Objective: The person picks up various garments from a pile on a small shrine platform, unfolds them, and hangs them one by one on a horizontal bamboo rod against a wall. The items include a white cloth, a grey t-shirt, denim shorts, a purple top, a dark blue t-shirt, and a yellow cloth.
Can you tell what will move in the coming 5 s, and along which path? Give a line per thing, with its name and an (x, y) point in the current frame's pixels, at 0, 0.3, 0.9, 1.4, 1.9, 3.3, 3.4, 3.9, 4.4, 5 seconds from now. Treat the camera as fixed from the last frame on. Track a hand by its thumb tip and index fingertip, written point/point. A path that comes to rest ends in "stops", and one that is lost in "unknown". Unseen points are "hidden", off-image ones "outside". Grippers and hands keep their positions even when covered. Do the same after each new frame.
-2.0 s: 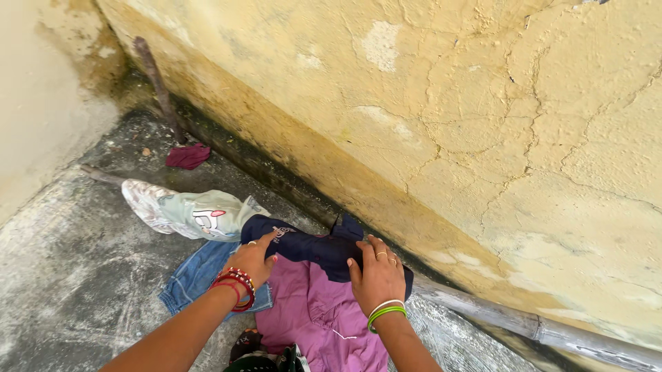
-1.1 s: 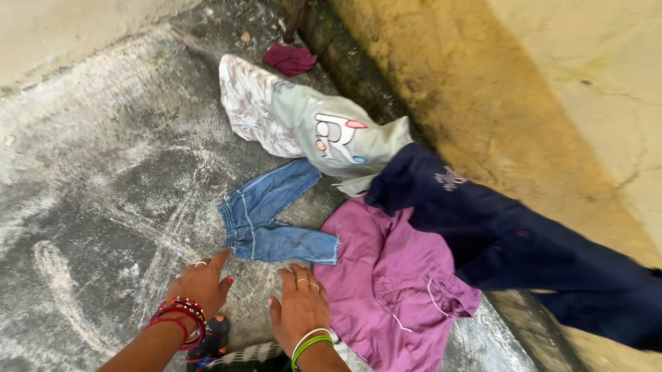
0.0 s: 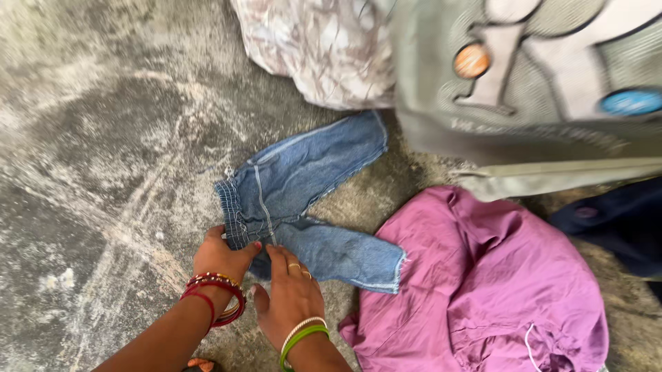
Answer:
small blue denim pants: (290, 207) (250, 198) hidden hidden hidden outside outside outside stops
left hand: (259, 246)/(218, 230) (225, 228)/(210, 184) unknown
right hand: (258, 290)/(274, 247) (249, 285)/(264, 233) unknown

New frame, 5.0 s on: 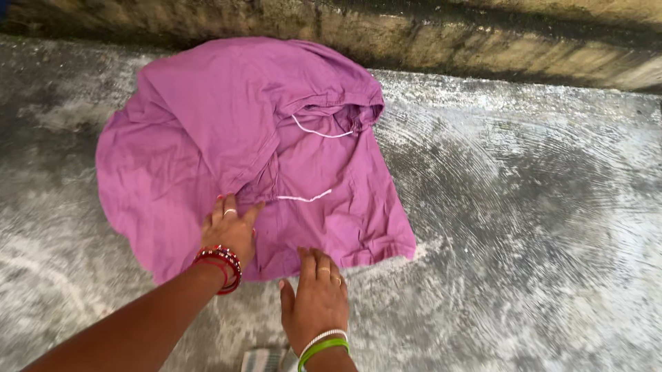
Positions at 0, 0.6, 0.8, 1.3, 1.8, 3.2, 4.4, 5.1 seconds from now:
purple drawstring garment: (248, 160) (248, 160) (248, 160) (274, 167) (296, 190) hidden hidden hidden
left hand: (251, 228)/(259, 198) (255, 217)/(250, 202) (263, 226)/(264, 214) (278, 203)/(275, 189) (284, 269)/(311, 232) unknown
right hand: (285, 279)/(307, 244) (295, 295)/(312, 259) (301, 295)/(315, 260) (311, 299)/(323, 267) (311, 328)/(343, 270) unknown

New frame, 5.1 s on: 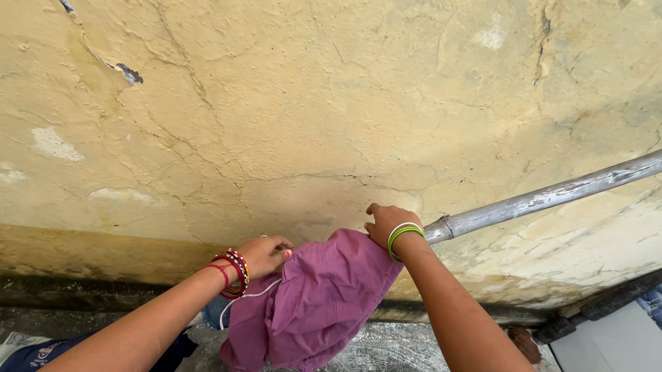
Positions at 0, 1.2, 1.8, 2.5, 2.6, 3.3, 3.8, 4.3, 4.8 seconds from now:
purple drawstring garment: (310, 300) (323, 288) (369, 277) (370, 284) (370, 282) (403, 268) hidden hidden hidden
left hand: (290, 254)/(289, 246) (349, 178)/(345, 176) (353, 199)/(342, 185) (389, 240)/(376, 213) (394, 240)/(380, 209) (574, 346)/(593, 342) outside outside outside
right hand: (369, 226)/(372, 212) (383, 236)/(381, 245) (489, 175)/(495, 178) (438, 196)/(446, 187) (442, 199)/(449, 188) (587, 363)/(615, 356) outside outside outside

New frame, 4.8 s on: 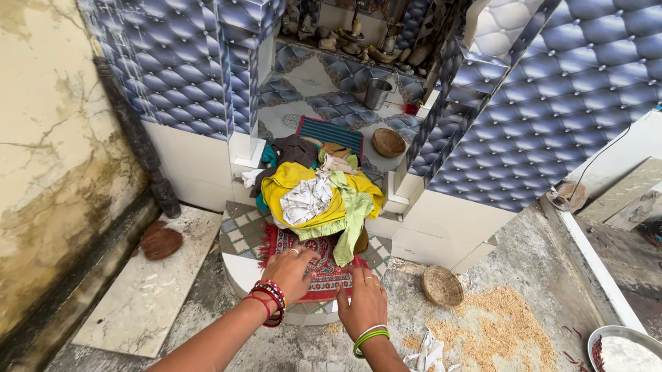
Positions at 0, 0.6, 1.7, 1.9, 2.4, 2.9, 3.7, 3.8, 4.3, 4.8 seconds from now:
white patterned shirt: (306, 199) (306, 199) (306, 199) (306, 199) (306, 199) (306, 199) (337, 204) (345, 196) (362, 160) (355, 165)
left hand: (311, 275)/(316, 255) (310, 247)/(301, 232) (311, 254)/(299, 242) (313, 236)/(302, 228) (316, 211)/(310, 198) (299, 246)/(285, 234) (316, 225)/(311, 215) (324, 215)/(321, 201) (346, 126)/(350, 113) (339, 84)/(336, 76)
right hand: (339, 288)/(347, 269) (345, 238)/(344, 223) (353, 241)/(351, 230) (352, 239)/(350, 228) (354, 229)/(350, 215) (352, 233)/(348, 219) (357, 236)/(353, 224) (361, 230)/(357, 218) (386, 182)/(383, 162) (356, 137)/(353, 102)

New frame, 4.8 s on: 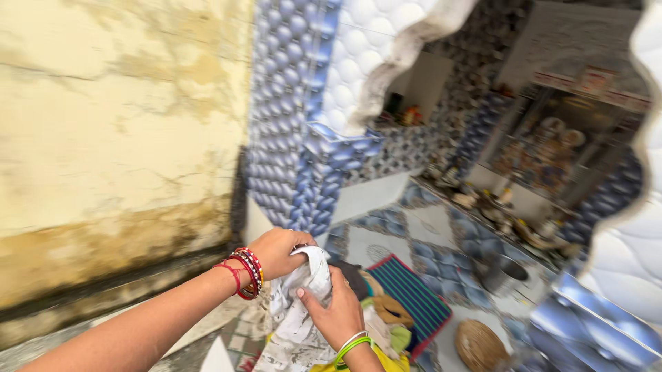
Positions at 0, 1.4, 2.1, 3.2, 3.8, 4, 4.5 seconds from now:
white patterned shirt: (298, 310) outside outside outside outside outside outside
left hand: (306, 257)/(314, 251) outside outside outside outside outside outside
right hand: (303, 293)/(323, 270) outside outside outside outside outside outside

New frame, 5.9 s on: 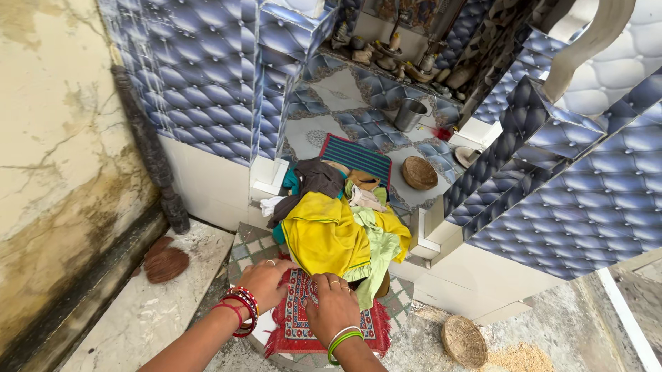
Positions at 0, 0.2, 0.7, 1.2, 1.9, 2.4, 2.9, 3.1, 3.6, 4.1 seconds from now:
yellow cloth with green trim: (324, 236) (324, 236) (324, 236) (324, 236) (343, 241) (367, 246) (367, 206) (355, 208) (240, 241) outside
left hand: (285, 287)/(293, 266) (306, 280)/(309, 258) (317, 265)/(313, 245) (315, 270)/(311, 249) (326, 261)/(317, 233) (347, 234)/(336, 230) (322, 180)/(319, 186) (301, 156)/(296, 165) (168, 229)/(125, 198) unknown
right hand: (307, 303)/(315, 278) (331, 290)/(338, 268) (346, 271)/(347, 253) (346, 265)/(342, 250) (355, 245)/(360, 232) (381, 209)/(389, 194) (403, 152)/(417, 123) (367, 156)/(379, 113) (213, 179)/(195, 168) unknown

